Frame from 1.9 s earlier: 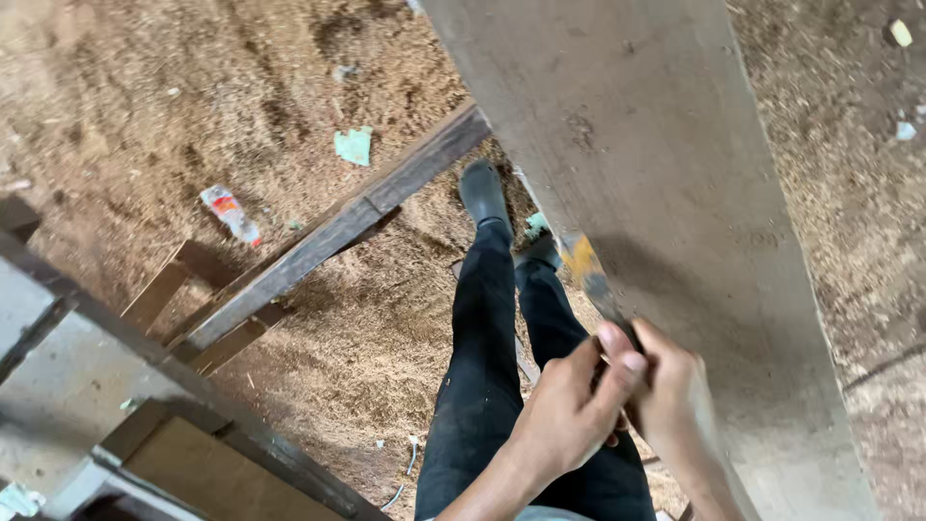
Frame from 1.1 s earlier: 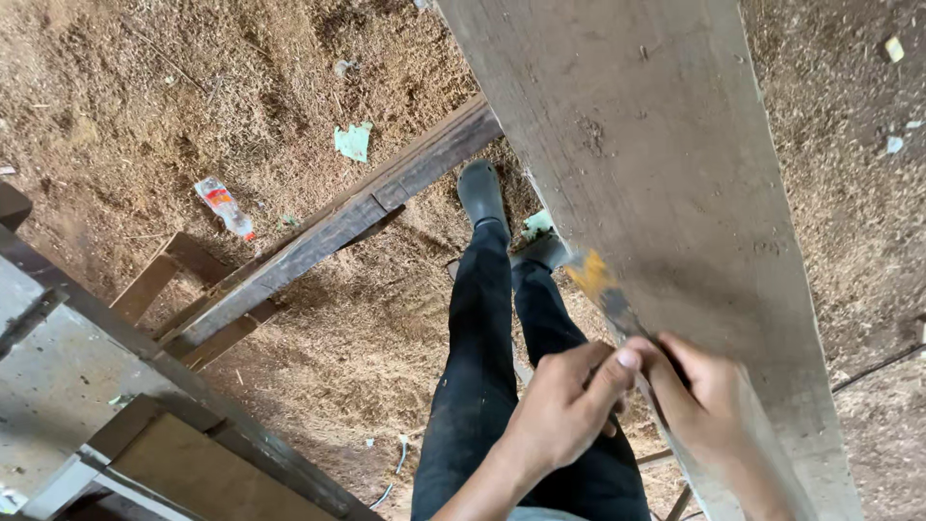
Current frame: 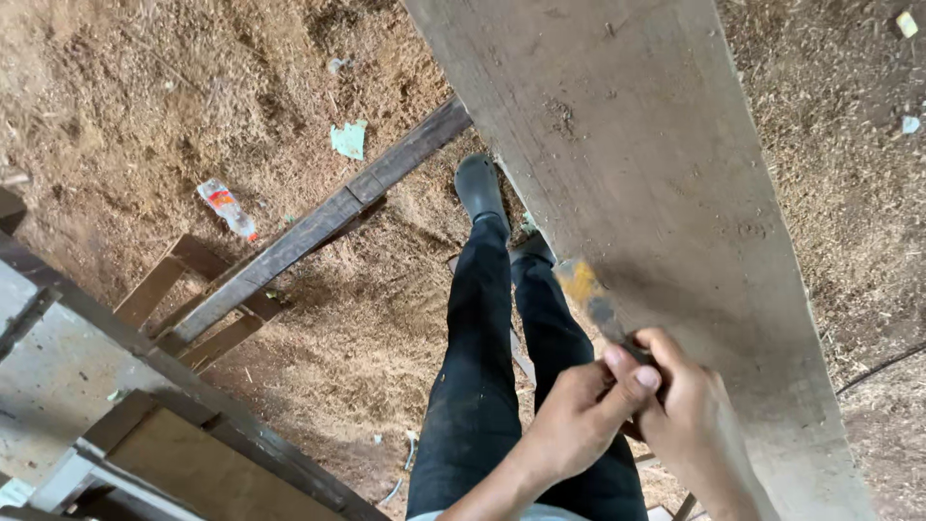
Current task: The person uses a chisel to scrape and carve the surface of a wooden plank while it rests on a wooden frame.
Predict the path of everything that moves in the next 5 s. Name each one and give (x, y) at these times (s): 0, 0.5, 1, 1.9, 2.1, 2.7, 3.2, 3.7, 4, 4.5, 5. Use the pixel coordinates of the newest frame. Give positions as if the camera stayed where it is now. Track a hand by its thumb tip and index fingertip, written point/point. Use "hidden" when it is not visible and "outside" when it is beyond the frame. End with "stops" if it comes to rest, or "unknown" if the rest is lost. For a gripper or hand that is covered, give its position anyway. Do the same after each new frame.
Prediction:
chisel with yellow-stained blade and black handle: (606, 320) (640, 367) (720, 395) (682, 370) (665, 353) (663, 349) (662, 353) (663, 358) (668, 361) (650, 368) (630, 360)
left hand: (643, 366)/(652, 384) (678, 415)/(690, 439) (743, 452)/(763, 452) (742, 430)/(741, 418) (727, 416)/(725, 408) (726, 414)/(728, 404) (743, 424)/(739, 421) (736, 424)/(741, 421) (742, 424)/(741, 414) (712, 434)/(704, 426) (700, 420)/(678, 395)
right hand: (605, 340)/(618, 336) (638, 384)/(652, 380) (720, 415)/(721, 410) (685, 390)/(701, 365) (669, 375)/(684, 380) (666, 368)/(682, 337) (657, 374)/(678, 394) (669, 374)/(687, 369) (654, 376)/(665, 377) (649, 379)/(656, 378) (628, 370)/(638, 389)

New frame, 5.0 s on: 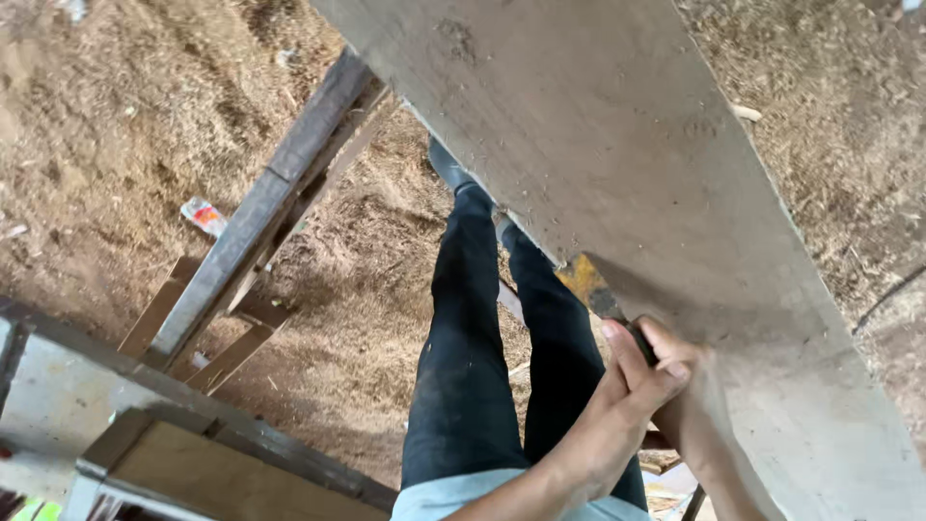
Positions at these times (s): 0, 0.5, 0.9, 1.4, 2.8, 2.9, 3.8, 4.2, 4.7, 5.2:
chisel with yellow-stained blade and black handle: (609, 310) (603, 309) (615, 306) (605, 314) (623, 331) (622, 339) (605, 306) (622, 324) (641, 342) (627, 330)
left hand: (680, 358)/(666, 339) (634, 349)/(664, 368) (647, 349)/(673, 370) (640, 356)/(654, 368) (650, 373)/(643, 399) (642, 362)/(641, 388) (641, 355)/(644, 379) (653, 363)/(645, 390) (666, 368)/(662, 387) (652, 358)/(654, 376)
right hand: (609, 320)/(625, 339) (616, 323)/(642, 327) (617, 334)/(623, 354) (605, 349)/(616, 338) (614, 354)/(627, 353) (611, 352)/(624, 352) (618, 342)/(631, 345) (626, 351)/(643, 334) (633, 352)/(640, 348) (624, 356)/(630, 342)

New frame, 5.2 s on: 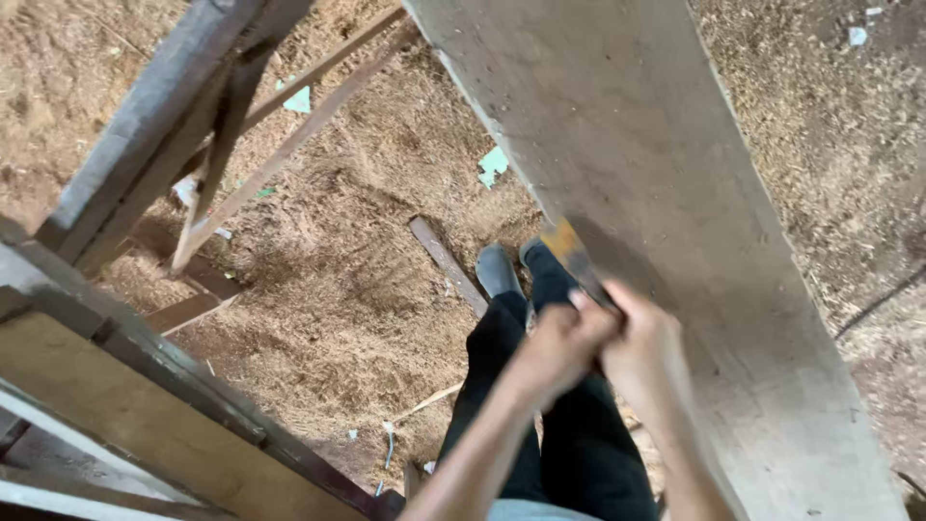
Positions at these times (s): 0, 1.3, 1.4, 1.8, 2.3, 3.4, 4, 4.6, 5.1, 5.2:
chisel with yellow-stained blade and black handle: (584, 275) (596, 290) (607, 288) (605, 292) (593, 259) (513, 213) (537, 190) (587, 290) (588, 299) (590, 309)
left hand: (611, 312)/(614, 338) (531, 211)/(526, 200) (500, 196)/(500, 194) (525, 177)/(504, 142) (482, 187)/(478, 148) (525, 210)/(589, 209) (569, 229)/(602, 230) (607, 322)/(630, 317) (629, 336)/(634, 336) (615, 335)/(625, 334)
right hand: (575, 293)/(586, 284) (596, 318)/(608, 325) (606, 315)/(615, 313) (604, 318)/(624, 330) (588, 281)/(617, 304) (537, 248)/(520, 192) (584, 289)/(562, 234) (596, 358)/(626, 314) (591, 340)/(602, 316) (588, 334)/(601, 315)

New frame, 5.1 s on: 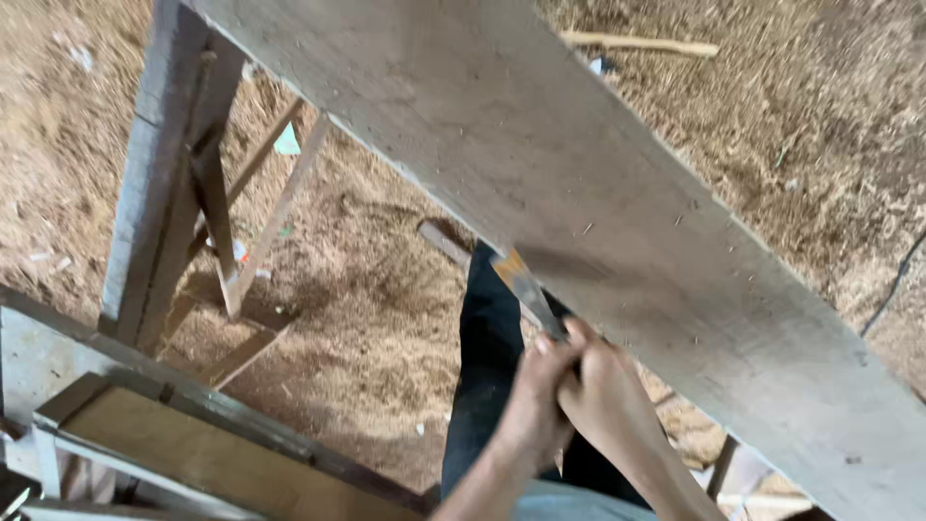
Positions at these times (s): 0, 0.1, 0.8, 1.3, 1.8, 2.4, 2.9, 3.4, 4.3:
chisel with yellow-stained blade and black handle: (538, 307) (546, 314) (565, 323) (597, 328) (583, 324) (584, 340) (598, 339) (575, 318) (610, 343)
left hand: (574, 333)/(589, 329) (569, 333)/(586, 327) (595, 360)/(604, 358) (582, 347)/(571, 332) (528, 239)/(529, 223) (525, 239)/(533, 224) (518, 235)/(527, 221) (516, 237)/(525, 222) (527, 283)/(513, 278)
right hand: (549, 343)/(560, 316) (547, 337)/(561, 315) (579, 360)/(589, 343) (607, 367)/(613, 357) (594, 359)/(608, 341) (589, 354)/(600, 335) (593, 360)/(600, 345) (588, 354)/(599, 332) (613, 367)/(620, 350)

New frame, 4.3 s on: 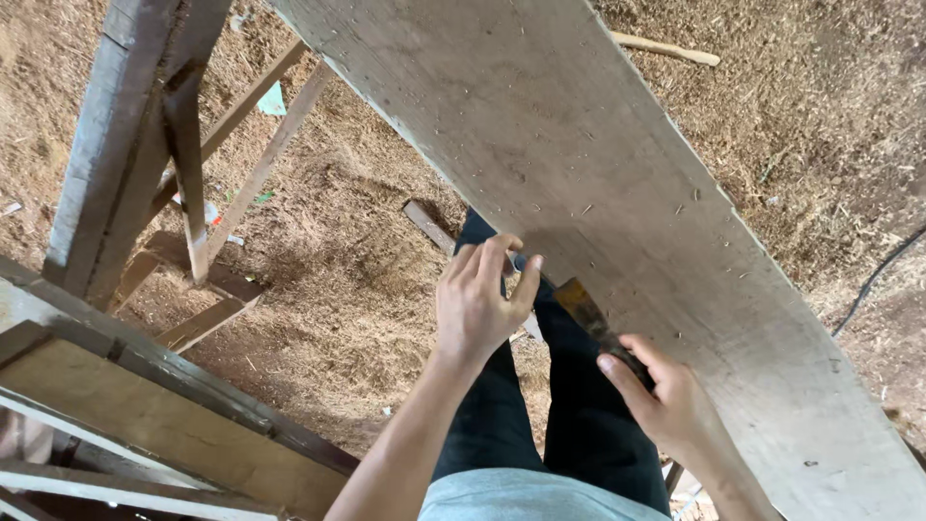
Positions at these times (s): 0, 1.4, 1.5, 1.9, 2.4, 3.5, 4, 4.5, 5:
chisel with yellow-stained blade and black handle: (603, 333) (582, 302) (585, 308) (602, 327) (575, 325) (564, 304) (586, 330) (573, 329) (587, 326)
left hand: (529, 257)/(514, 249) (521, 219)/(525, 206) (541, 184)/(538, 169) (564, 165)/(564, 146) (553, 174)/(558, 157) (555, 219)/(577, 202) (546, 205)/(569, 191) (542, 206)/(568, 191) (552, 182)/(571, 164)
right hand: (604, 358)/(611, 342) (589, 338)/(595, 328) (592, 340)/(598, 326) (602, 343)/(607, 333) (571, 346)/(571, 352) (572, 332)/(576, 354) (576, 337)/(571, 347) (578, 350)/(575, 370) (586, 333)/(585, 352)

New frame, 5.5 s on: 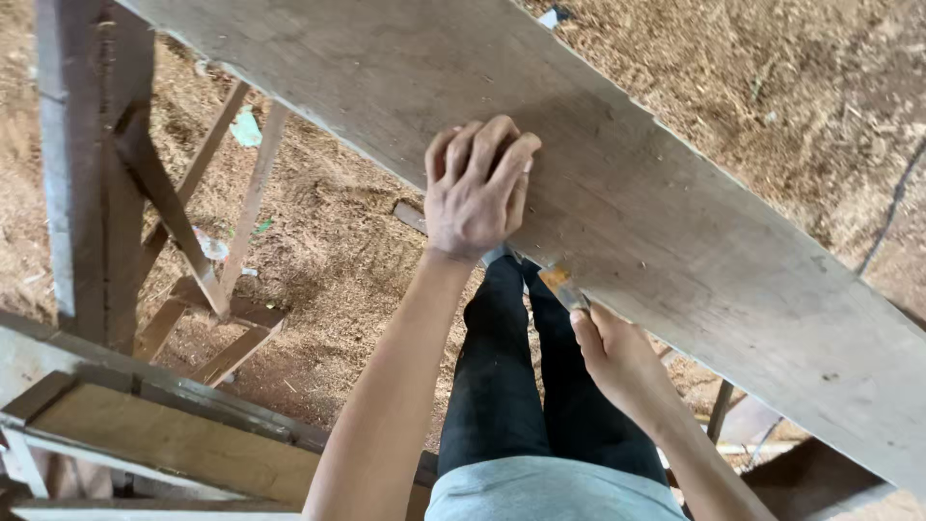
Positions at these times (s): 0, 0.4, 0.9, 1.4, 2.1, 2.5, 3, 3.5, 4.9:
chisel with yellow-stained blade and black handle: (573, 300) (580, 308) (588, 307) (588, 314) (587, 305) (566, 275) (569, 298) (583, 305) (595, 292)
left hand: (523, 174)/(533, 148) (517, 164)/(528, 136) (517, 166)/(525, 139) (522, 158)/(532, 127) (518, 154)/(529, 126) (514, 157)/(524, 125) (511, 155)/(521, 126) (515, 153)/(526, 125) (500, 152)/(511, 124)
right hand: (581, 322)/(586, 337) (595, 333)/(596, 354) (586, 322)/(587, 332) (587, 317)/(592, 331) (584, 311)/(588, 321) (577, 305)/(589, 322) (579, 313)/(586, 331) (582, 316)/(586, 325) (598, 314)/(612, 326)

